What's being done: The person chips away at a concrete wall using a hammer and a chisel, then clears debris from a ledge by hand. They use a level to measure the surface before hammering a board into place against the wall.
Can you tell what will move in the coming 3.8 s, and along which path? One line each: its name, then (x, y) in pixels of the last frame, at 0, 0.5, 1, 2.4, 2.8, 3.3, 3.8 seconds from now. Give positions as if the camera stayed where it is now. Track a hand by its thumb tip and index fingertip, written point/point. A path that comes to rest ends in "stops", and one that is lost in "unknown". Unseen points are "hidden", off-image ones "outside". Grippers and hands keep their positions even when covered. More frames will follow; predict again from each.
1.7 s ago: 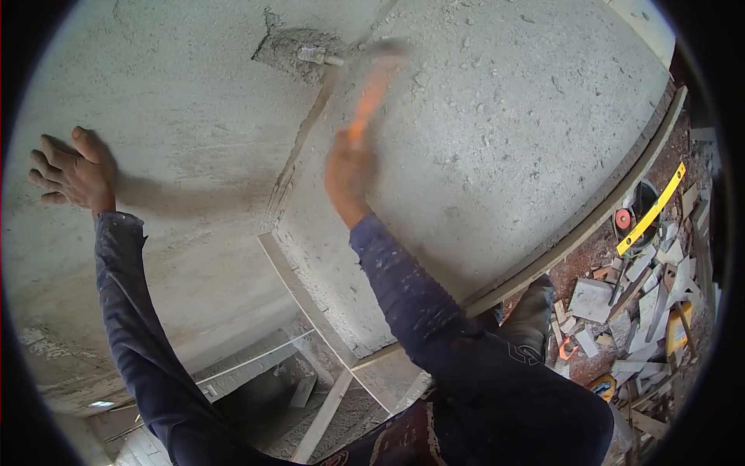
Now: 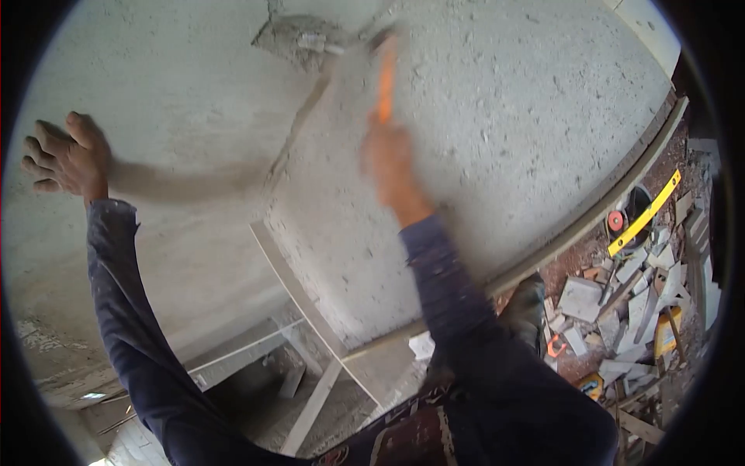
claw hammer with orange handle: (387, 84) (353, 107) (340, 102) (625, 67) (415, 67) (366, 90) (359, 104)
right hand: (371, 124)/(367, 133) (338, 130)/(339, 138) (324, 133)/(324, 149) (577, 59)/(552, 73) (395, 109)/(390, 130) (357, 118)/(348, 135) (349, 123)/(347, 131)

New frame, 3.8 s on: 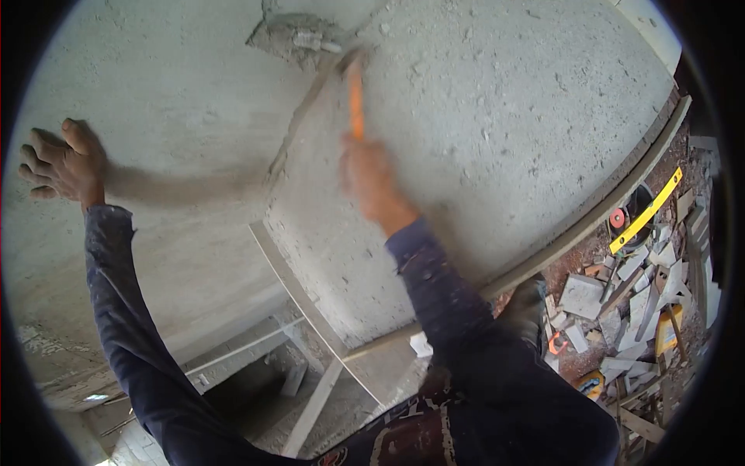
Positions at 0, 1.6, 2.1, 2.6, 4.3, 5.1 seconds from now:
claw hammer with orange handle: (356, 103) (311, 144) (331, 128) (520, 129) (308, 153) (482, 29)
right hand: (347, 122)/(345, 130) (318, 158)/(319, 162) (333, 161)/(332, 165) (406, 118)/(418, 113) (333, 149)/(328, 164) (463, 66)/(435, 92)

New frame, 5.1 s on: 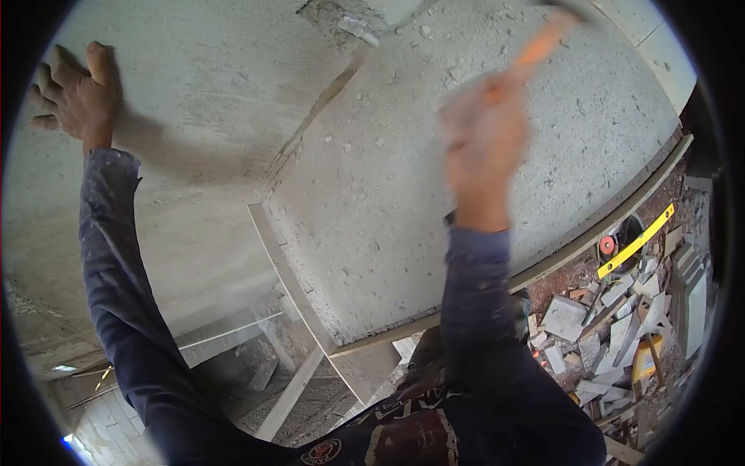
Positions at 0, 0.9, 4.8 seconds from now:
claw hammer with orange handle: (536, 49) (367, 101) (339, 147)
right hand: (511, 76)/(487, 93) (375, 127)/(374, 141) (335, 167)/(357, 170)

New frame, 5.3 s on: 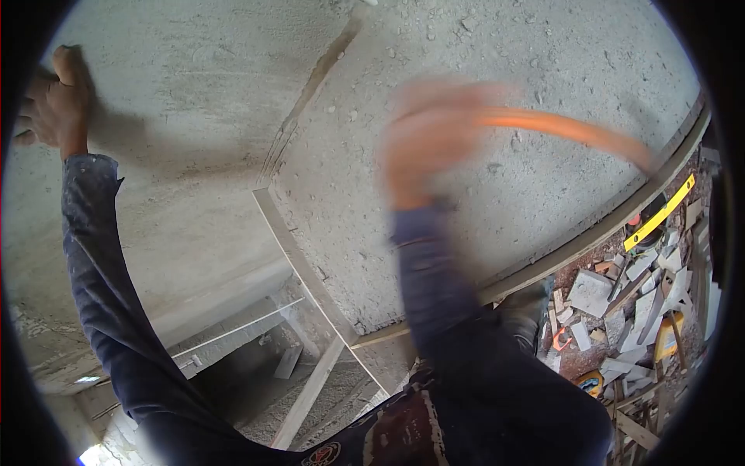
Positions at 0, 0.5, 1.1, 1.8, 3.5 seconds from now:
claw hammer with orange handle: (565, 127) (629, 128) (589, 144) (311, 154) (309, 153)
right hand: (435, 110)/(418, 101) (505, 81)/(488, 85) (449, 85)/(450, 81) (312, 173)/(317, 178) (290, 188)/(293, 196)

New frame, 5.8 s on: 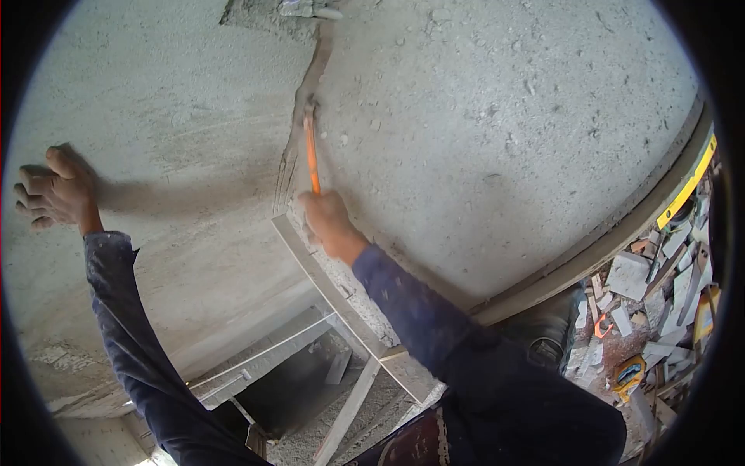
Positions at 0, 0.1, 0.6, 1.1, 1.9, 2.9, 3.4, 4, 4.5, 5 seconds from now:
claw hammer with orange handle: (312, 155) (324, 151) (308, 174) (306, 151) (527, 73) (339, 94) (314, 121) (326, 178) (538, 215) (647, 196)
right hand: (300, 188)/(303, 195) (306, 188)/(310, 195) (304, 205)/(306, 218) (292, 193)/(293, 201) (412, 66)/(408, 94) (328, 130)/(328, 148) (319, 155)/(316, 167) (316, 218)/(327, 225) (526, 294)/(540, 296) (634, 271)/(644, 281)

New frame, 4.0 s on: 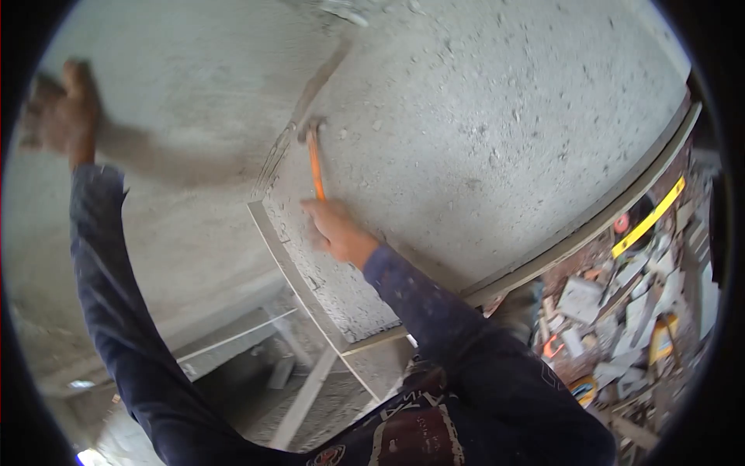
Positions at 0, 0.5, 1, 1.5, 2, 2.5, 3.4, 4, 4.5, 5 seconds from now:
claw hammer with orange handle: (317, 167) (517, 207) (605, 202) (666, 183) hidden hidden (635, 9) stops
right hand: (304, 201)/(314, 210) (506, 271)/(517, 274) (594, 261)/(603, 270) (646, 236)/(645, 254) (696, 171)/(697, 184) unknown

